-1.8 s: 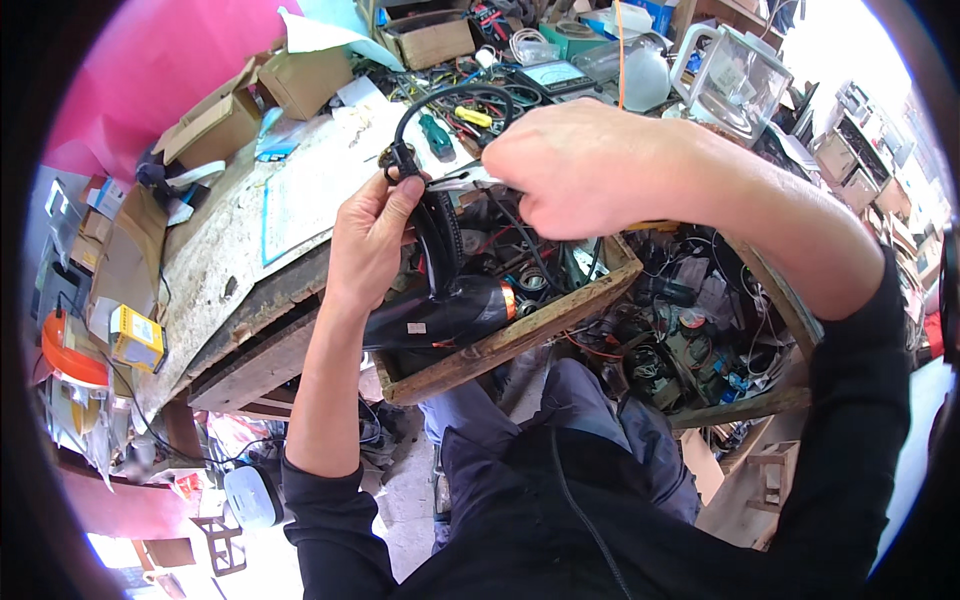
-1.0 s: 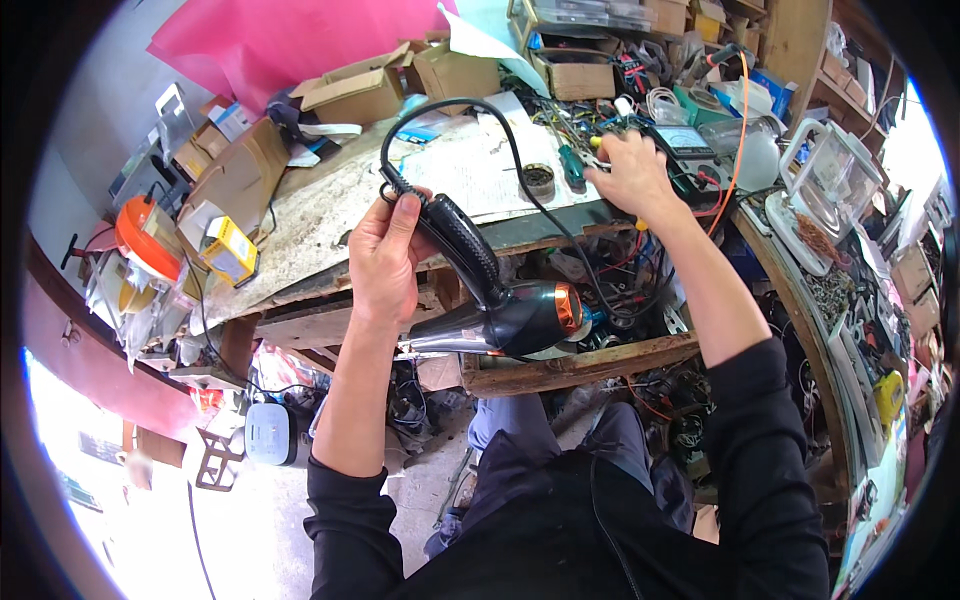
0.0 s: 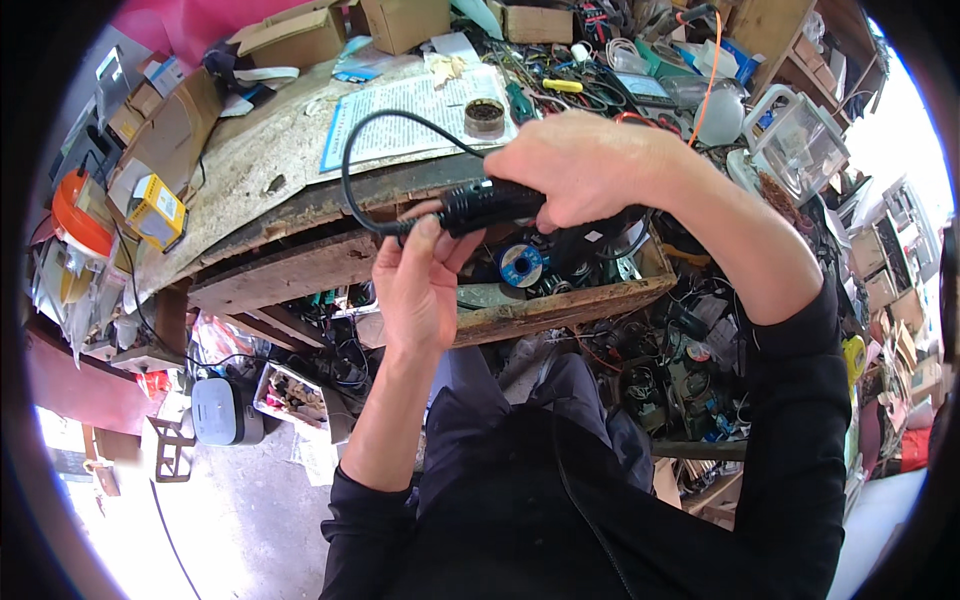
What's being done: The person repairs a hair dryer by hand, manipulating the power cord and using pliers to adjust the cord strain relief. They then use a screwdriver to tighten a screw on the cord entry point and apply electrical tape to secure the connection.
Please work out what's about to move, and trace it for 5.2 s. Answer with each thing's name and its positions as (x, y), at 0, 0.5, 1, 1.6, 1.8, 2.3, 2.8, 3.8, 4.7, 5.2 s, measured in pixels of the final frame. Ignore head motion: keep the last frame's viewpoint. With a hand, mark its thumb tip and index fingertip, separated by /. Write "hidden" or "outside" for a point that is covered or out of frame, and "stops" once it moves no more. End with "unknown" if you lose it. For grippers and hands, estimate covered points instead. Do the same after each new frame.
black hair dryer with copper ring and cord: (537, 206) (530, 227) (552, 212) (550, 219) (558, 217) (555, 218) (564, 213) (562, 210) (554, 222) (553, 219)
left hand: (426, 223)/(434, 202) (449, 254)/(459, 235) (442, 261)/(454, 240) (445, 282)/(434, 253) (447, 279)/(438, 258) (442, 280)/(435, 256) (454, 278)/(447, 251) (466, 256)/(466, 276) (471, 263)/(462, 286) (474, 265)/(467, 285)
right hand: (550, 220)/(526, 181) (517, 250)/(523, 213) (494, 244)/(505, 214) (497, 252)/(505, 217) (500, 248)/(512, 211) (493, 251)/(504, 212) (483, 252)/(497, 218) (493, 260)/(500, 223) (561, 85)/(558, 68) (562, 84)/(558, 76)

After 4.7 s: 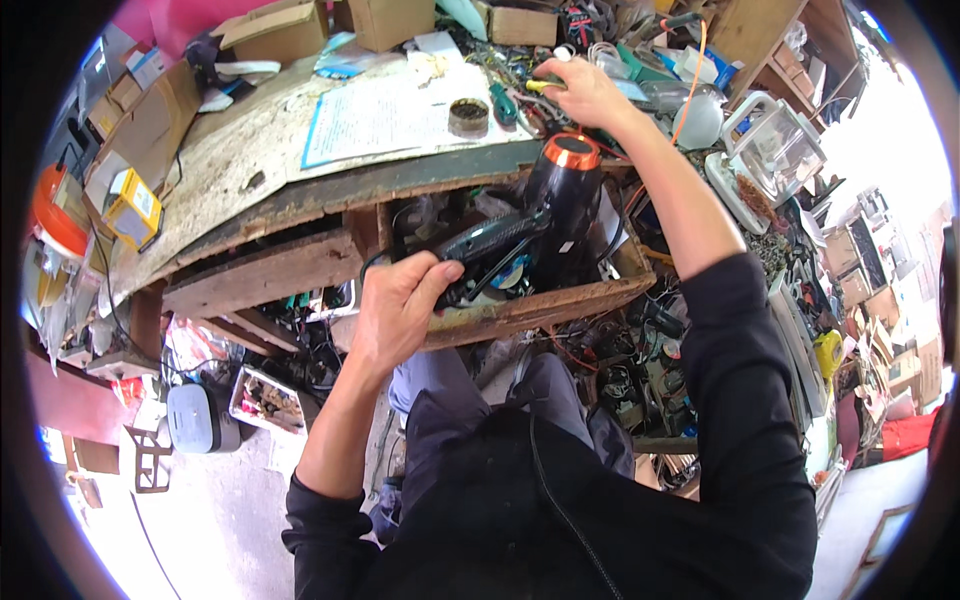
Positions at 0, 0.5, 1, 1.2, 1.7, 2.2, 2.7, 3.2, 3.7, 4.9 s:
black hair dryer with copper ring and cord: (537, 222) (536, 219) (537, 215) (492, 232) (486, 241) (490, 240) (483, 241) (471, 264) (470, 253) (481, 263)
yellow-handled screwdriver: (542, 84) (535, 80) (558, 104) (503, 230) (500, 247) (504, 246) (499, 256) (493, 239) hidden hidden
left hand: (454, 263)/(444, 286) (457, 264)/(449, 285) (460, 255)/(455, 273) (465, 254)/(459, 269) (470, 257)/(465, 268) (473, 257)/(461, 274) (473, 257)/(451, 283) (469, 258)/(455, 277) (469, 269)/(456, 280) (478, 258)/(478, 252)
right hand: (543, 87)/(540, 70) (541, 86)/(538, 78) (529, 130)/(520, 126) (520, 216)/(535, 203) (514, 234)/(531, 219) (526, 227)/(530, 215) (520, 237)/(531, 225) (487, 257)/(483, 227) (495, 257)/(514, 240) (485, 251)/(481, 235)

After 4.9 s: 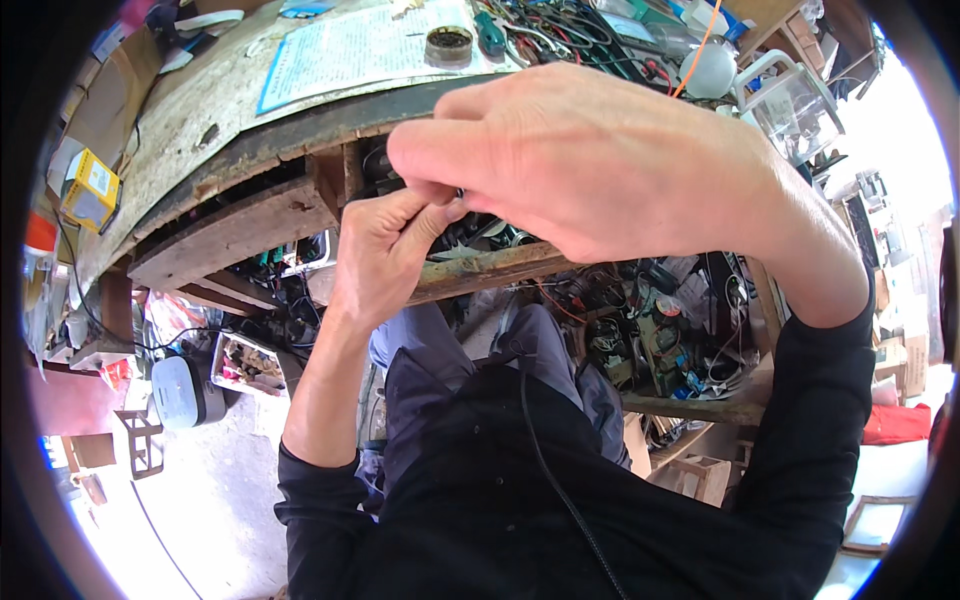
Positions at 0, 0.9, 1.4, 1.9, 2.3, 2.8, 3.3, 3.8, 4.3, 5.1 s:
black hair dryer with copper ring and cord: (462, 210) (465, 194) (469, 178) (465, 175) (460, 173) (459, 174) (462, 172) (464, 184) (466, 188) (465, 195)
yellow-handled screwdriver: hidden (496, 195) (502, 192) (511, 148) (505, 154) (506, 145) (515, 145) (482, 123) (482, 117) (454, 118)
left hand: (458, 204)/(459, 197) (458, 208)/(447, 218) (459, 202)/(449, 212) (455, 193)/(446, 206) (456, 192)/(447, 205) (453, 190)/(442, 203) (454, 188)/(439, 209) (455, 190)/(442, 208) (449, 195)/(445, 208) (443, 193)/(436, 210)
right hand: (464, 197)/(458, 175) (512, 173)/(512, 157) (511, 187)/(530, 160) (501, 157)/(524, 147) (491, 177)/(502, 161) (485, 172)/(480, 113) (490, 161)/(495, 107) (472, 155)/(471, 94) (441, 151)/(435, 51) (447, 150)/(418, 58)

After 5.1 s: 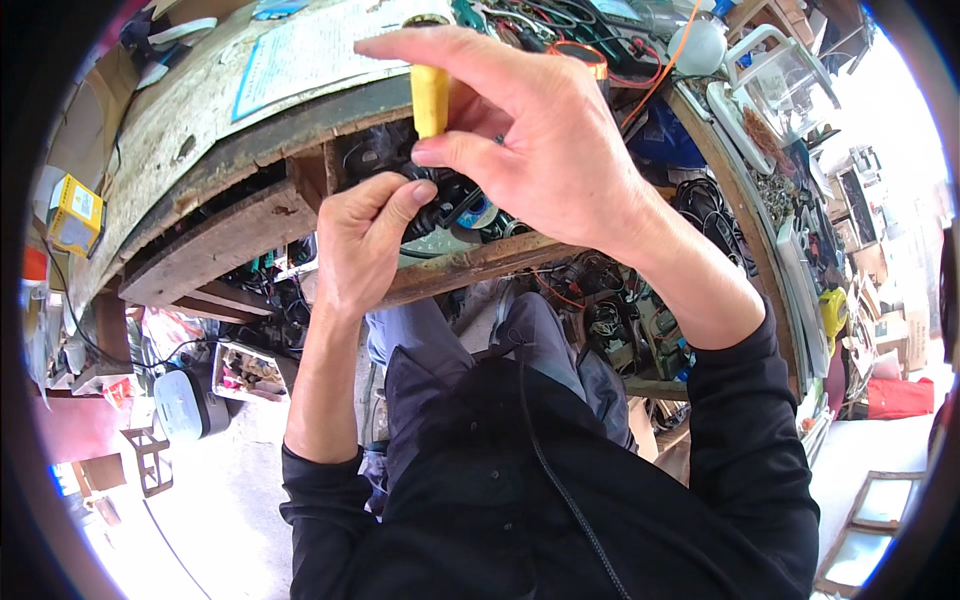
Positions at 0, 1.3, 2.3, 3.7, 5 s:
black hair dryer with copper ring and cord: (450, 187) (456, 181) (457, 175) (460, 162) (503, 147)
yellow-handled screwdriver: (430, 108) (438, 103) (453, 94) (495, 103) (460, 116)
right hand: (426, 143)/(386, 48) (424, 129)/(386, 54) (447, 136)/(405, 53) (468, 138)/(456, 37) (444, 149)/(415, 57)

